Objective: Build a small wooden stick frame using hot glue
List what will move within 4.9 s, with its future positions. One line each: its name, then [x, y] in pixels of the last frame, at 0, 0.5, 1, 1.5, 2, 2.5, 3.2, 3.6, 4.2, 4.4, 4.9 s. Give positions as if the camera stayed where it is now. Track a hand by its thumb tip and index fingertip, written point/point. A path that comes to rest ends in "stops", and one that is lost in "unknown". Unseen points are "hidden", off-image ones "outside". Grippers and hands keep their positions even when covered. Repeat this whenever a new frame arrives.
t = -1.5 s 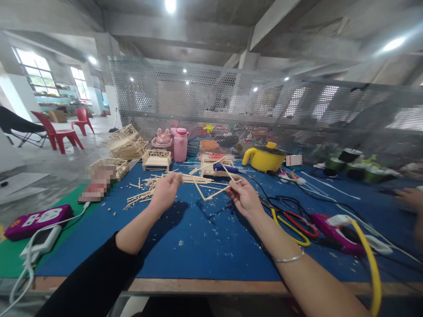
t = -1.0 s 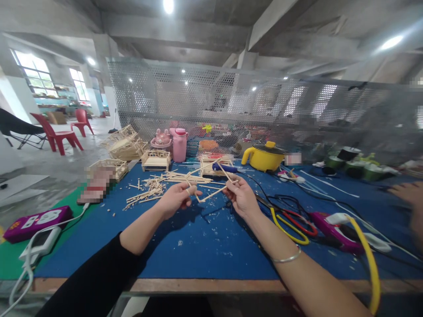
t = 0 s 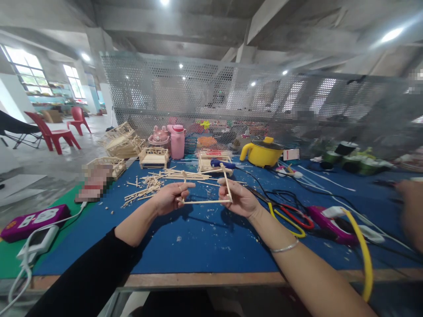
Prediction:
rectangular wooden stick frame: [206, 187] [201, 175] [208, 177] [209, 179] [231, 186] [236, 193] [205, 199] stops
left hand: [189, 185]/[195, 186] [185, 174]/[189, 176] [182, 186]/[191, 184] [181, 187]/[194, 185] [198, 202]/[210, 201] [205, 208]/[216, 208] [178, 198]/[190, 199] [181, 193]/[186, 182] [192, 209]/[194, 212] [192, 209]/[193, 213] [179, 186]/[181, 186]
right hand: [227, 184]/[220, 183] [229, 174]/[230, 181] [233, 171]/[227, 181] [216, 192]/[216, 175] [207, 188]/[203, 190] [203, 193]/[200, 196] [238, 177]/[236, 180] [226, 200]/[219, 197] [220, 209]/[217, 210] [220, 209]/[217, 212] [222, 208]/[215, 200]

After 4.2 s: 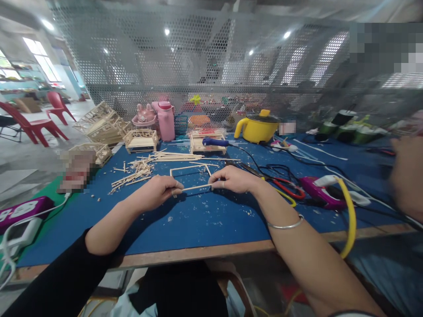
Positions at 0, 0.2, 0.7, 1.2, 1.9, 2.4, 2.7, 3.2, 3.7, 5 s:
left hand: [182, 190]/[185, 192] [182, 190]/[184, 193] [166, 167]/[169, 167] [195, 176]/[186, 165] [194, 178]/[185, 164] [211, 173]/[199, 160] [212, 177]/[198, 162] [212, 173]/[200, 158] unknown
right hand: [211, 187]/[209, 189] [211, 187]/[209, 190] [213, 185]/[207, 178] [195, 175]/[198, 161] [208, 157]/[205, 150] [223, 150]/[223, 157] [230, 151]/[238, 159] [241, 141]/[244, 141] [214, 158]/[214, 152] [202, 169]/[202, 178]

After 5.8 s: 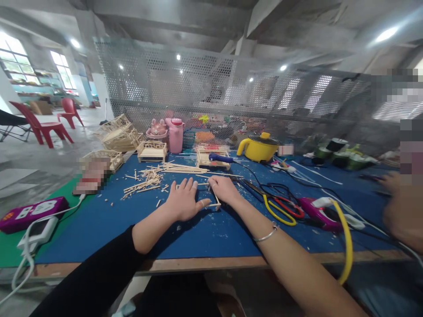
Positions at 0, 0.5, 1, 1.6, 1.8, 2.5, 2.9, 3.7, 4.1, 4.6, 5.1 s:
rectangular wooden stick frame: [204, 195] [201, 197] [201, 197] [201, 197] [201, 197] [201, 197] [197, 190] [199, 198] stops
thin wooden stick: hidden hidden hidden hidden hidden hidden [212, 169] [211, 166] [210, 167] [195, 197] [197, 205]
right hand: [209, 178]/[207, 183] [197, 183]/[200, 178] [197, 184]/[199, 179] [199, 181]/[199, 177] [221, 167]/[214, 170] [214, 176]/[213, 179] [220, 175]/[217, 177] [213, 172]/[213, 172] [216, 170]/[212, 170] [215, 199]/[206, 197] [218, 204]/[210, 204]

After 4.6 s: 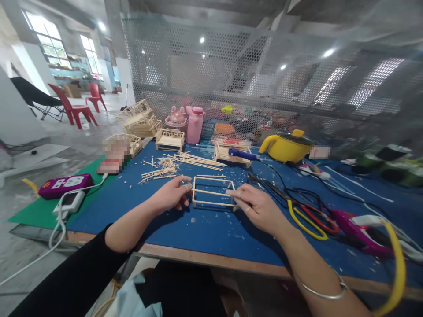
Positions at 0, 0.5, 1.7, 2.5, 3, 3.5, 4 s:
thin wooden stick: [213, 193] [214, 202] stops
left hand: [194, 187]/[193, 182] [198, 195]/[194, 183] [199, 196]/[195, 185] [198, 197]/[192, 186] [196, 197]/[193, 184] [188, 200]/[197, 203] [190, 200]/[193, 204]
right hand: [235, 198]/[224, 195] [237, 204]/[227, 202] [239, 207]/[235, 209] stops

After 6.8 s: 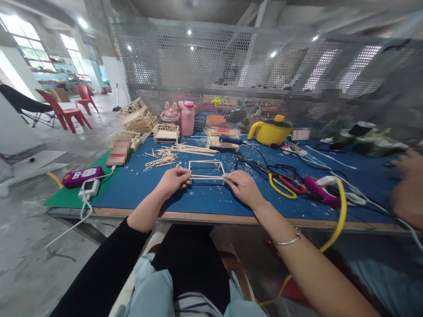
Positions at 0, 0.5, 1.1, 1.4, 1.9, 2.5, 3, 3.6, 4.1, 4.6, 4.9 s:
thin wooden stick: [208, 177] [207, 177] [208, 178] [209, 178] [209, 177] [215, 178] [223, 178] [228, 173] [219, 146] [210, 143] [231, 138]
blue-handled cutters: hidden hidden hidden hidden hidden hidden hidden hidden [245, 162] [244, 162] [254, 120]
left hand: [195, 174]/[192, 174] [195, 172]/[191, 174] [196, 173]/[192, 175] [196, 174]/[192, 175] [196, 174]/[192, 175] [209, 176]/[212, 176] [214, 179]/[217, 187] [224, 176]/[225, 180] [214, 150]/[211, 160] [206, 147]/[209, 150] [231, 143]/[228, 152]
right hand: [225, 179]/[221, 179] [225, 179]/[221, 178] [227, 178]/[221, 178] [229, 179]/[224, 179] [226, 178]/[224, 182] [226, 179]/[225, 183] [230, 179]/[226, 179] [234, 177]/[226, 176] [253, 157]/[248, 155] [240, 159]/[242, 156] [271, 129]/[265, 146]

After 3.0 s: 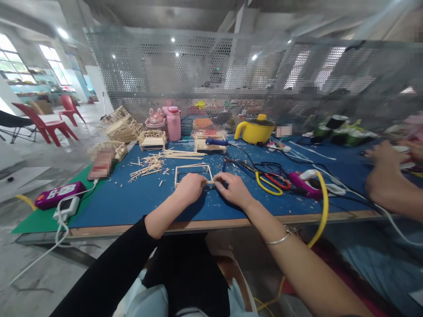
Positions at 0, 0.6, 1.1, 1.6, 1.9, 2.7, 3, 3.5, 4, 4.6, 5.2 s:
thin wooden stick: [210, 182] [213, 176] [202, 150] [192, 149] [211, 142] [203, 146] [207, 148] [208, 150] [208, 151] [209, 150] [200, 157]
blue-handled cutters: hidden hidden [230, 163] [230, 163] [229, 123] [230, 159] [222, 166] [220, 165] [220, 167] [218, 163] [225, 167]
left hand: [201, 183]/[204, 191] [210, 180]/[211, 184] [197, 154]/[195, 165] [188, 153]/[193, 155] [210, 147]/[209, 156] [205, 149]/[203, 161] [207, 152]/[203, 166] [206, 153]/[203, 167] [207, 155]/[202, 170] [207, 153]/[205, 167] [200, 160]/[208, 156]
right hand: [217, 182]/[213, 183] [219, 180]/[212, 179] [237, 158]/[232, 157] [226, 161]/[228, 157] [247, 130]/[243, 148] [238, 179]/[229, 154] [232, 183]/[220, 159] [228, 180]/[213, 160] [228, 184]/[214, 170] [226, 179]/[218, 162] [221, 173]/[229, 169]

